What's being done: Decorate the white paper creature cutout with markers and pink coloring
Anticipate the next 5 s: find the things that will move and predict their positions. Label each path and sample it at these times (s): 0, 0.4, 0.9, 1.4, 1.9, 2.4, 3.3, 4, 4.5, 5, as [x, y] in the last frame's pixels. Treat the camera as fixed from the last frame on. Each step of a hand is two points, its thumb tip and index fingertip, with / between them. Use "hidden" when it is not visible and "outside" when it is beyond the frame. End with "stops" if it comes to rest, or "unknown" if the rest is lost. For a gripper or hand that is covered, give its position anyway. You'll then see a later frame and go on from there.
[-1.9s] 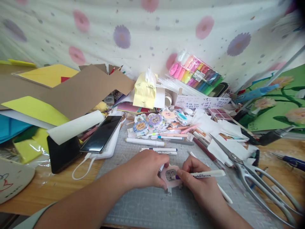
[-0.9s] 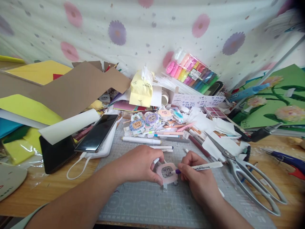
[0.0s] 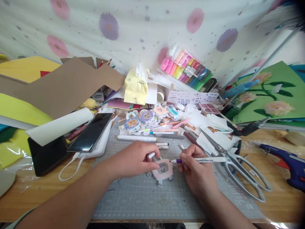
white marker with purple band: [198, 160] [213, 156] [215, 161] [200, 172] [159, 134] [153, 135] [162, 136] [159, 134] stops
white cap of purple marker: [151, 155] [167, 149] [172, 154] [169, 166] [138, 136] [137, 136] [141, 134] stops
white marker with orange band: [183, 148] [183, 148] [183, 148] [183, 148] [183, 148] [183, 148] [183, 148] [202, 167] [183, 145] [178, 147]
white cap of orange marker: [182, 146] [182, 146] [182, 146] [182, 146] [182, 146] [182, 146] [182, 146] [182, 146] [158, 150] [157, 157]
left hand: [158, 168]/[159, 162] [167, 155]/[158, 152] [168, 156]/[160, 155] [173, 162]/[161, 161] [143, 135]/[140, 135] [139, 137]/[138, 139] [140, 137]/[140, 140] [149, 138]/[148, 141] [164, 154]/[164, 156] [162, 157]/[158, 158]
right hand: [181, 152]/[188, 162] [198, 152]/[188, 152] [191, 155]/[193, 160] [179, 159]/[183, 165] [177, 136]/[176, 137] [165, 143]/[163, 145] [179, 133]/[175, 133] [197, 160]/[188, 145] [173, 162]/[169, 151] [163, 145]/[166, 148]

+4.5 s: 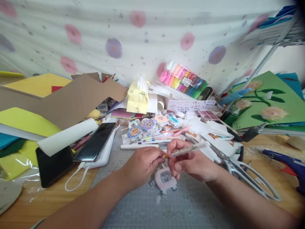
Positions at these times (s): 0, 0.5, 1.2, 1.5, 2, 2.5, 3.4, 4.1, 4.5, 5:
white marker with orange band: [183, 151] [180, 154] [197, 143] [210, 142] [215, 139] [206, 144] [192, 149] [188, 150] [188, 150] [190, 152]
white cap of orange marker: [161, 157] [160, 164] [173, 150] [179, 144] [187, 135] [177, 142] hidden hidden hidden hidden
left hand: [167, 161]/[166, 164] [165, 165]/[161, 166] [201, 174]/[202, 176] [187, 184]/[187, 193] unknown
right hand: [175, 168]/[171, 158] [165, 152]/[168, 155] [174, 141]/[178, 146] [185, 135]/[186, 141] [195, 130]/[195, 135] [190, 134]/[182, 139] [174, 147]/[178, 152] [173, 146]/[178, 157] [171, 145]/[177, 159] [174, 146]/[179, 163]

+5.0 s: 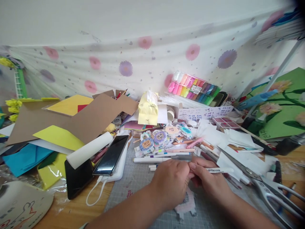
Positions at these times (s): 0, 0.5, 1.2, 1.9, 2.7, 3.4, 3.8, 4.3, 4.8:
white marker with orange band: [208, 170] [210, 170] [210, 171] [214, 175] [226, 160] [206, 172] stops
white cap of orange marker: hidden hidden [181, 167] [181, 168] [170, 158] hidden hidden hidden hidden
left hand: [192, 174]/[189, 179] [194, 172]/[190, 179] [192, 172]/[181, 171] [191, 171]/[178, 176] [172, 161]/[172, 169] [185, 217]/[180, 189] [183, 211]/[179, 192] [184, 211]/[180, 192] [182, 209]/[180, 192]
right hand: [188, 162]/[196, 183] [189, 162]/[197, 179] [191, 162]/[194, 169] [192, 166]/[196, 173] [207, 153]/[214, 159] [188, 165]/[201, 176] [187, 166]/[200, 177] [187, 168]/[199, 177] [188, 166]/[199, 176]

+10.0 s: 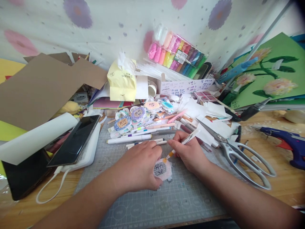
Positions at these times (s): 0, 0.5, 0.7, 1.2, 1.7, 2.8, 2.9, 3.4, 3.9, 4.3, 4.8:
white marker with orange band: [182, 144] [188, 140] [187, 141] [188, 142] [189, 143] [177, 154] [177, 154] [178, 151] [178, 151] [176, 154] [176, 154]
left hand: [158, 180]/[155, 166] [160, 180]/[154, 159] [150, 183]/[144, 168] [151, 192]/[147, 173] [149, 184]/[147, 173] [155, 185]/[154, 172] stops
right hand: [167, 141]/[178, 149] [173, 133]/[184, 142] [174, 132]/[184, 142] [177, 130]/[182, 142] [180, 130]/[182, 142] [158, 153]/[170, 157] [158, 154]/[169, 159] [161, 150]/[171, 156] [161, 150]/[171, 156] [158, 154]/[169, 158] [158, 154]/[170, 159]

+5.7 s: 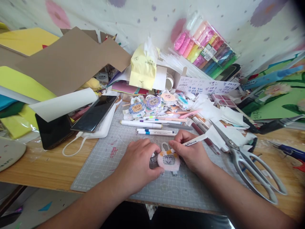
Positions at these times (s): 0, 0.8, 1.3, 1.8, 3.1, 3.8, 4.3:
white marker with orange band: [186, 144] [186, 144] [185, 145] [186, 143] [186, 142] [187, 141] [219, 140]
white cap of orange marker: [153, 155] [153, 154] [153, 155] [153, 155] [153, 153] [152, 151] [148, 150]
right hand: [169, 140]/[179, 147] [170, 140]/[179, 147] [169, 141]/[179, 147] [170, 139]/[180, 146] [170, 138]/[180, 144] [169, 140]/[179, 145] [205, 129]/[214, 144]

